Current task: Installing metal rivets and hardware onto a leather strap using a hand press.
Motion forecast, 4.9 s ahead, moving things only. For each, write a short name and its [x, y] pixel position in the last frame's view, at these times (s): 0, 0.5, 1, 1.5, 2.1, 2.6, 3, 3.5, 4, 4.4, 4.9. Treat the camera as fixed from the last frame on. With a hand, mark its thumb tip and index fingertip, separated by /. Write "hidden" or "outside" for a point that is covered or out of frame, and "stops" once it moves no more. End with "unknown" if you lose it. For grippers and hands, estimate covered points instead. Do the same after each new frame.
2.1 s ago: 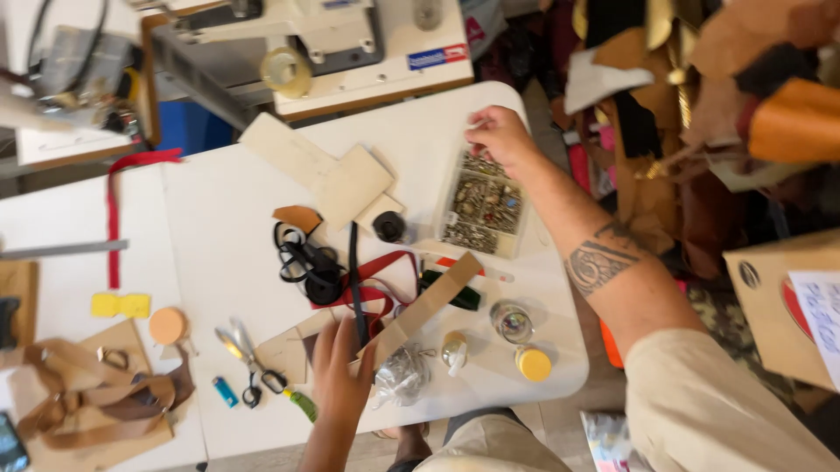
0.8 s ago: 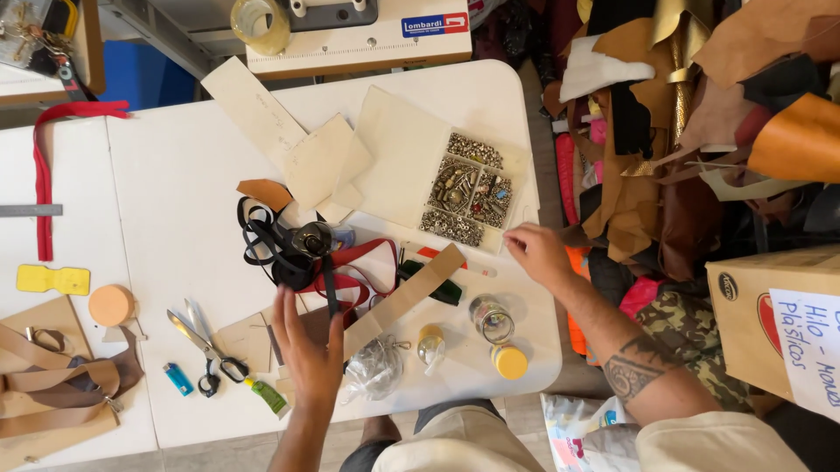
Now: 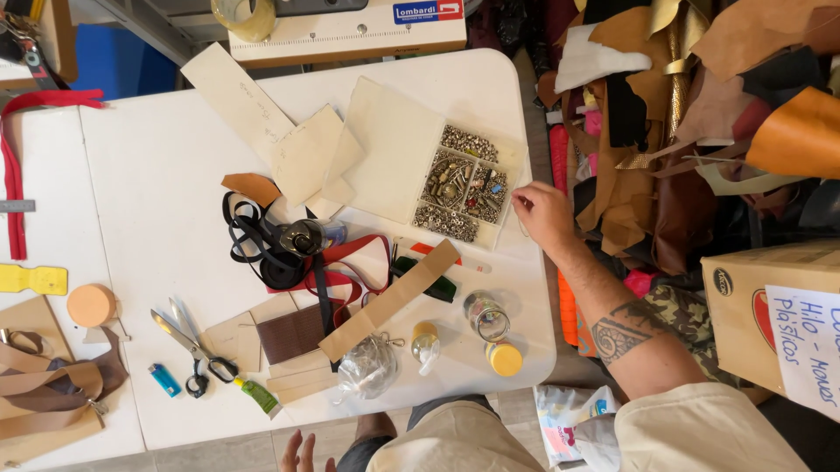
left hand: [331, 454]/[312, 431] [328, 462]/[311, 436] [335, 464]/[319, 439] [336, 466]/[322, 440] [347, 373]/[343, 354] [342, 357]/[362, 384] [352, 381]/[364, 406] [364, 387]/[365, 413] [358, 398]/[356, 425] [346, 431]/[346, 450] [330, 461]/outside
right hand: [514, 201]/[514, 195] [487, 201]/[489, 191] [464, 175]/[457, 171] [437, 186]/[428, 173] [418, 230]/[416, 228] [481, 173]/[473, 166] [457, 193]/[441, 191] [451, 187]/[446, 195] [453, 190]/[449, 192] [450, 193]/[460, 192] [460, 192]/[460, 189]

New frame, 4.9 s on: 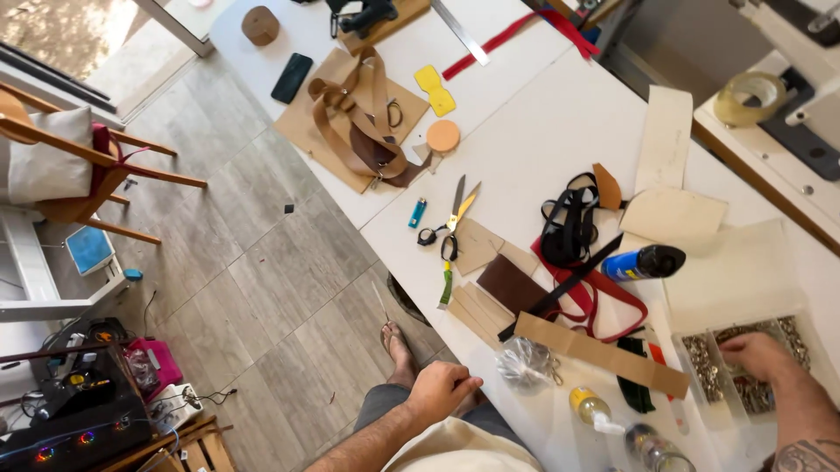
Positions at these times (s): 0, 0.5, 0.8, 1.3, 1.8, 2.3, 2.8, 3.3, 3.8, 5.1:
blue-handled hand press on wooden base: [374, 16] [374, 16] [374, 16] [374, 16] [374, 16] outside outside outside outside [377, 8]
left hand: [477, 383]/[459, 392] [448, 378]/[433, 385] [432, 352]/[424, 361] [257, 255]/[262, 242] [182, 111]/[183, 104] [224, 128]/[230, 128] [226, 90]/[234, 91] [233, 59]/[241, 63] [218, 35]/[225, 38] [213, 13]/[220, 17]
right hand: [720, 355]/[718, 353] [731, 343]/[734, 342] [725, 331]/[716, 322] [308, 268]/[310, 261] [235, 132]/[235, 131] [339, 15]/[344, 13] [339, 13]/[344, 7] [368, 19]/[374, 11] [354, 21]/[357, 17] [351, 14]/[353, 9]

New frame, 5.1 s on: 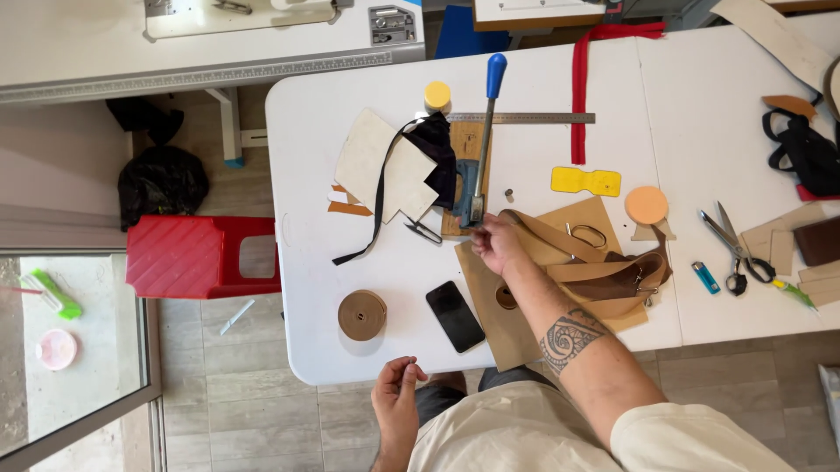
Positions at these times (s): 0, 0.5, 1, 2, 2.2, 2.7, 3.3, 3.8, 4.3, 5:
small stemmed metal press die: hidden hidden hidden hidden [460, 234] [543, 198] [569, 202] stops
small silver rivet-setting die: hidden hidden hidden hidden hidden hidden [477, 234] [457, 228] [454, 235] hidden
left hand: [412, 369]/[415, 363] [439, 354]/[441, 347] [440, 372]/[442, 365] [446, 372]/[447, 365] [449, 368]/[450, 361] [469, 289]/[477, 285] [459, 242]/[457, 233] [445, 217]/[452, 210] [451, 221]/[457, 214] [440, 240]/[447, 226]
right hand: [488, 211]/[476, 206] [486, 211]/[478, 212] [484, 205]/[471, 212] [471, 223]/[464, 216] [476, 220]/[467, 219] [535, 208]/[539, 202] [491, 239]/[488, 232] [472, 219]/[470, 213] [472, 224]/[471, 216] [471, 227]/[471, 217]

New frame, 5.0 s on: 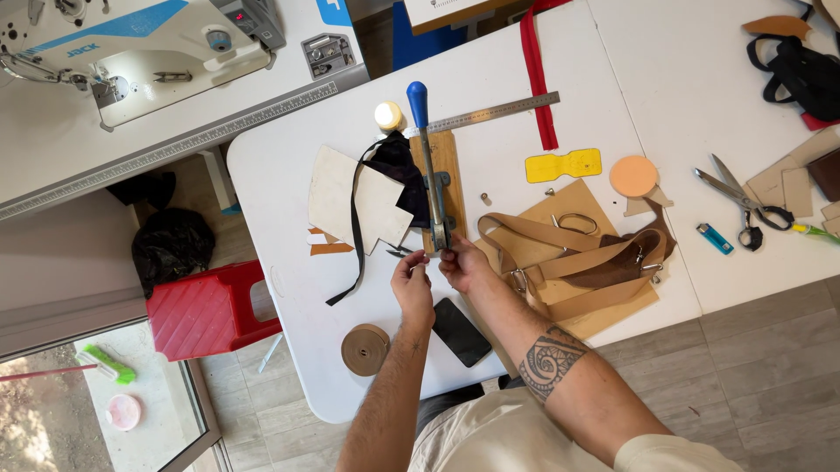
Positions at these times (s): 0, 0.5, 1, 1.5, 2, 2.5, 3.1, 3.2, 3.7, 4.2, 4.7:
left hand: [420, 267]/[424, 252] [423, 273]/[428, 262] [423, 277]/[429, 268] [416, 295]/[423, 287] [421, 308]/[428, 301] [430, 308]/[432, 294] [441, 268]/[437, 259] [439, 264]/[437, 256] [440, 259]/[435, 249] [430, 250]/[430, 239] [443, 247]/[443, 241]
right hand: [452, 243]/[449, 234] [454, 240]/[451, 239] [454, 239]/[457, 240] [454, 240]/[454, 242] [453, 241]/[456, 243] [454, 239]/[456, 241] [456, 237]/[457, 242] [455, 240]/[457, 243] [453, 242]/[455, 242] [454, 244]/[458, 243] [494, 252]/[496, 258]

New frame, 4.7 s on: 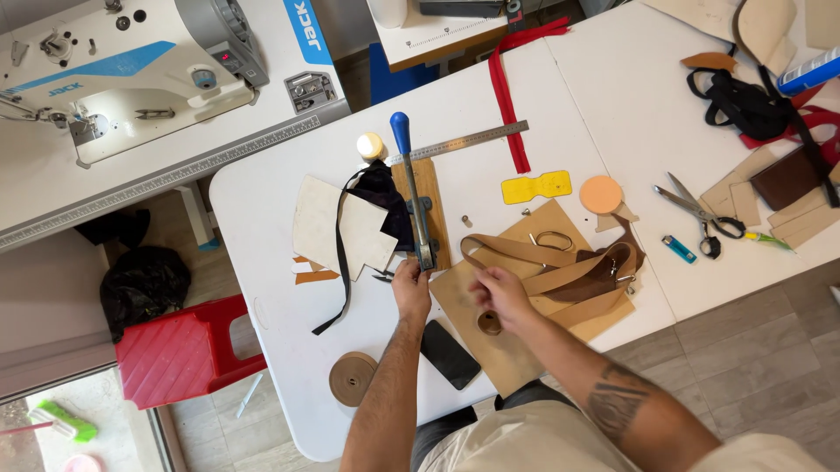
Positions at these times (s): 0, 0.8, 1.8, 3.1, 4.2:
tan strap with metal clasps: [549, 277] [549, 277] [549, 277] [544, 282] [622, 314]
left hand: [428, 270]/[428, 264] [431, 257]/[423, 265] [424, 261]/[424, 263] [497, 367]/[502, 339] [532, 327]/[534, 323]
right hand: [477, 271]/[479, 277] [543, 363]/[541, 359] [554, 363]/[552, 360] [628, 290]/[632, 285] [821, 296]/[831, 287]

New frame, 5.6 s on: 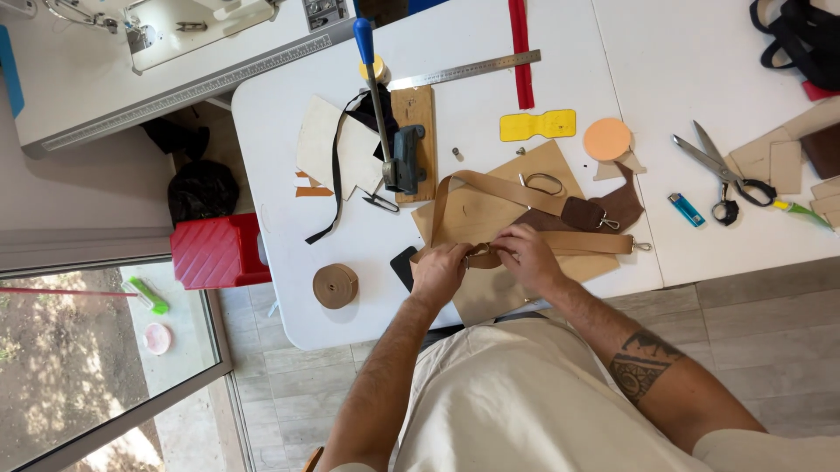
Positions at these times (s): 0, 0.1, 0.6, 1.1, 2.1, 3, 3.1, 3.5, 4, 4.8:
left hand: [463, 259]/[469, 251] [465, 260]/[471, 250] [465, 262]/[474, 248] [461, 260]/[475, 244] [465, 254]/[477, 243] [485, 262]/[479, 243] [480, 263]/[479, 243] [467, 257]/[473, 238] [465, 256]/[471, 237] [481, 261]/[482, 246]
right hand: [501, 252]/[493, 247] [502, 255]/[492, 248] [495, 267]/[490, 246] [495, 262]/[493, 253] [496, 260]/[500, 245] [487, 266]/[496, 257] [487, 267]/[494, 257] [486, 263]/[495, 251] [488, 264]/[497, 254] [494, 264]/[502, 256]

